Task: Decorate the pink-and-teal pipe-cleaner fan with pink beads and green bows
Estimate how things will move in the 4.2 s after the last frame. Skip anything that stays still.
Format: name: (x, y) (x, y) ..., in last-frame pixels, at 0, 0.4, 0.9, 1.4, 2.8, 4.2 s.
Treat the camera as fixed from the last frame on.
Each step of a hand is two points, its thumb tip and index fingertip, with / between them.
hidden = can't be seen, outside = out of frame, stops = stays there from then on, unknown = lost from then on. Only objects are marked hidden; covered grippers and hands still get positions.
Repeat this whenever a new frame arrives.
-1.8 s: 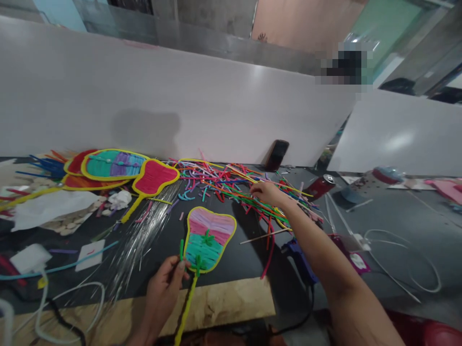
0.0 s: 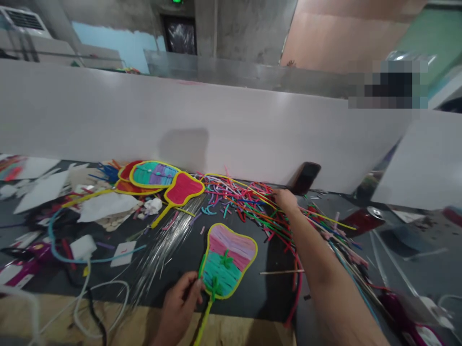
green pipe cleaner piece (bow): (201, 270) (206, 269) (236, 297) (236, 329) (262, 314) (254, 337)
short green pipe cleaner piece: hidden (262, 205) (252, 293) outside hidden outside
left hand: (200, 281)/(202, 286) (206, 274)/(207, 269) (248, 308)/(241, 311) (252, 327)/(243, 343) (259, 314)/(254, 326) (264, 328)/outside
right hand: (274, 195)/(271, 196) (265, 211)/(262, 207) (246, 308)/(245, 307) outside/(241, 336) (266, 314)/(262, 314) (264, 324)/(263, 321)

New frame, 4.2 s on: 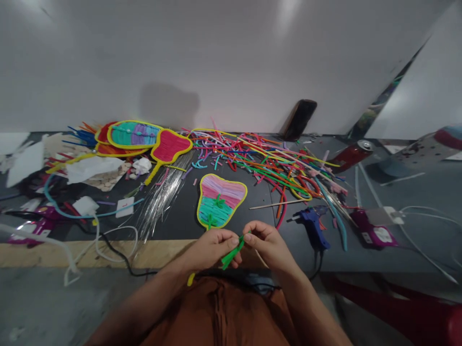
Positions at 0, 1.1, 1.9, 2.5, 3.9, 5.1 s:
green pipe cleaner piece (bow): (237, 246) (240, 234) (238, 235) (239, 230) (239, 236) (205, 220)
short green pipe cleaner piece: (228, 259) (232, 246) (226, 270) hidden hidden hidden
left hand: (243, 239)/(239, 254) (239, 229)/(234, 232) (235, 226)/(236, 232) (243, 230)/(237, 233) (234, 238)/(243, 242) (212, 225)/(211, 225)
right hand: (244, 237)/(245, 237) (249, 228)/(248, 224) (248, 228)/(248, 218) (242, 228)/(239, 228) (245, 233)/(244, 236) unknown

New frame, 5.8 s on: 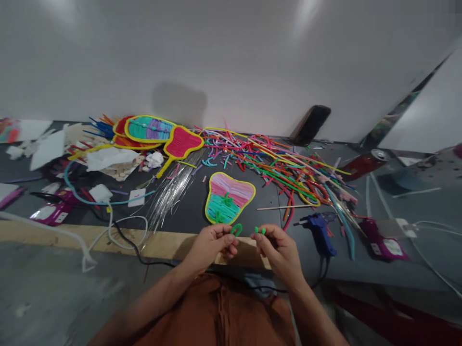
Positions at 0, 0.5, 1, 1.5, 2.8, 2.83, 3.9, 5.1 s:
green pipe cleaner piece (bow): (236, 230) (239, 214) (245, 221) (242, 216) (240, 224) (240, 224) (242, 222) (238, 222)
short green pipe cleaner piece: (260, 231) (248, 219) hidden hidden hidden hidden hidden hidden
left hand: (238, 234)/(234, 235) (241, 218)/(236, 214) (240, 223)/(243, 232) (234, 215)/(237, 213) (238, 231)/(237, 237) (238, 232)/(237, 238) (242, 225)/(243, 219) (238, 220)/(235, 226)
right hand: (256, 234)/(255, 235) (246, 224)/(243, 225) (247, 222)/(244, 222) (243, 221)/(242, 225) (243, 228)/(240, 231) (243, 228)/(240, 232) (249, 217)/(251, 221) (241, 222)/(241, 215)

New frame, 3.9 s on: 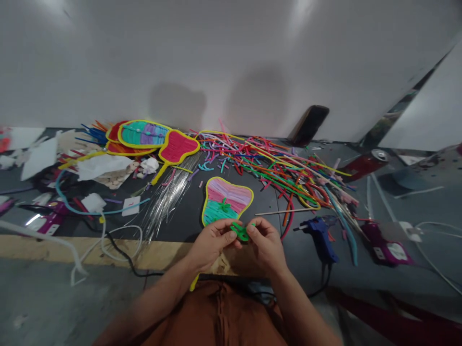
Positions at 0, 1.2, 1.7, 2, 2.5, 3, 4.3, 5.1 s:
left hand: (239, 235)/(240, 228) (236, 230)/(233, 236) (237, 237)/(234, 232) (236, 237)/(231, 224) (234, 227)/(231, 226) (229, 234)/(238, 234) (234, 230)/(228, 232) (237, 231)/(229, 237)
right hand: (247, 226)/(249, 229) (238, 231)/(238, 224) (243, 229)/(243, 232) (243, 230)/(241, 221) (247, 228)/(247, 223) (244, 223)/(242, 231) (247, 234)/(234, 232) (246, 226)/(242, 224)

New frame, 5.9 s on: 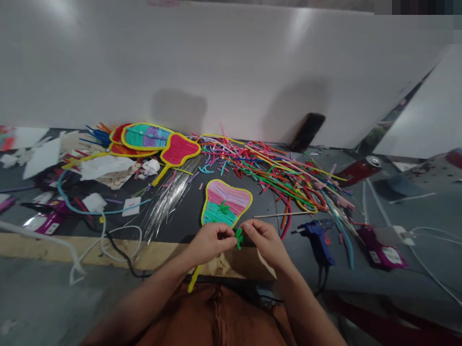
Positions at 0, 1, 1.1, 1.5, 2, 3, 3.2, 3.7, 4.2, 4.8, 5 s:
green pipe cleaner piece (bow): (239, 237) (239, 237) (238, 237) (237, 235) (235, 231) (220, 203) (220, 191) (204, 188) (218, 192) (222, 193) (223, 193)
blue hot glue gun: (316, 238) (316, 238) (316, 238) (316, 238) (316, 238) (316, 238) (316, 238) (316, 231) (349, 228) (252, 217) (251, 217)
left hand: (236, 240)/(233, 245) (233, 241)/(234, 246) (231, 242)/(234, 247) (234, 246)/(232, 251) (235, 236)/(229, 240) (221, 202)/(216, 207) (223, 192)/(219, 198) (209, 190)/(202, 194) (220, 193)/(215, 195) (225, 197)/(219, 200) (226, 197)/(220, 200)
right hand: (242, 227)/(241, 234) (244, 225)/(242, 233) (242, 228)/(242, 233) (236, 232)/(238, 244) (236, 224)/(238, 234) (260, 221)/(255, 219) (295, 227)/(288, 224) (311, 234)/(323, 228) (331, 229)/(326, 234) (244, 227)/(246, 210) (243, 228)/(245, 211)

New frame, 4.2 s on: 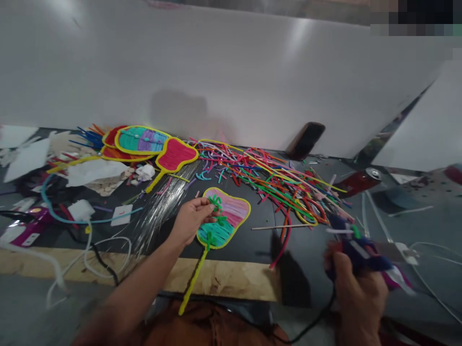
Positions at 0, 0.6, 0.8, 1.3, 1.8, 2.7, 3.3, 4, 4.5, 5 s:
green pipe cleaner piece (bow): (215, 204) (220, 205) (221, 205) (221, 205) (221, 202) (228, 195) (226, 188) (226, 216) (215, 222) (218, 216)
blue hot glue gun: (355, 250) (251, 233) (249, 233) (250, 232) (250, 230) (304, 218) (305, 217) (271, 228) (263, 239) (265, 236)
left hand: (217, 205)/(212, 206) (223, 209)/(217, 211) (224, 210)/(218, 212) (225, 211)/(218, 212) (224, 209)/(218, 209) (224, 200)/(225, 198) (222, 192)/(221, 191) (229, 219)/(227, 218) (217, 233)/(219, 224) (222, 220)/(217, 218)
right hand: (335, 248)/(328, 252) (242, 243)/(245, 224) (241, 243)/(243, 224) (241, 242)/(243, 224) (243, 239)/(246, 222) (296, 222)/(286, 234) (298, 220)/(290, 227) (275, 235)/(260, 258) (263, 248)/(251, 259) (264, 247)/(254, 260)

